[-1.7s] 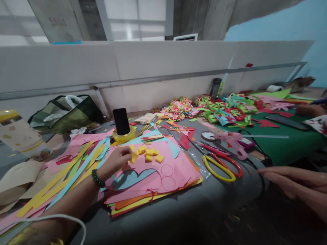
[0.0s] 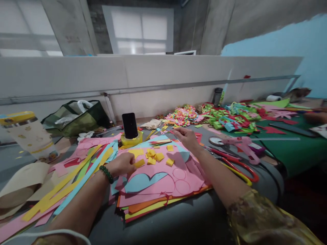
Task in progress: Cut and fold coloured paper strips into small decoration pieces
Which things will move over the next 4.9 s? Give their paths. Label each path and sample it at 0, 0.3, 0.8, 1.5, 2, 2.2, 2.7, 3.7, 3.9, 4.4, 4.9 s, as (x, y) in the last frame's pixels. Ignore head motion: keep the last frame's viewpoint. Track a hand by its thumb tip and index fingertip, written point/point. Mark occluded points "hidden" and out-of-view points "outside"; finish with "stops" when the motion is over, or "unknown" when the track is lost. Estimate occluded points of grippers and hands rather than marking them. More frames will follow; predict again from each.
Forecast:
pink hot glue gun: (244, 145) (244, 145) (244, 145) (243, 146) (275, 136) (265, 141) (177, 161) (182, 159) (219, 148) (244, 149) (240, 148)
short yellow paper strip: (138, 165) (136, 153) (147, 147) (149, 184) (147, 173) (145, 170) (151, 174) (151, 175) (150, 172) (152, 160) (152, 158)
left hand: (134, 169)/(133, 167) (140, 156)/(136, 157) (153, 150)/(153, 155) (153, 180)/(148, 185) (151, 170)/(146, 173) (151, 167)/(145, 169) (152, 173)/(148, 176) (154, 173)/(147, 176) (155, 168)/(149, 171) (154, 159)/(147, 160) (154, 159)/(148, 157)
right hand: (173, 132)/(172, 135) (174, 129)/(172, 135) (154, 162)/(150, 162) (245, 153)/(253, 152) (253, 141)/(253, 139) (242, 145)/(241, 148) (175, 170)/(188, 176) (181, 169)/(186, 172) (212, 156)/(204, 155) (232, 153)/(244, 158) (247, 158)/(256, 163)

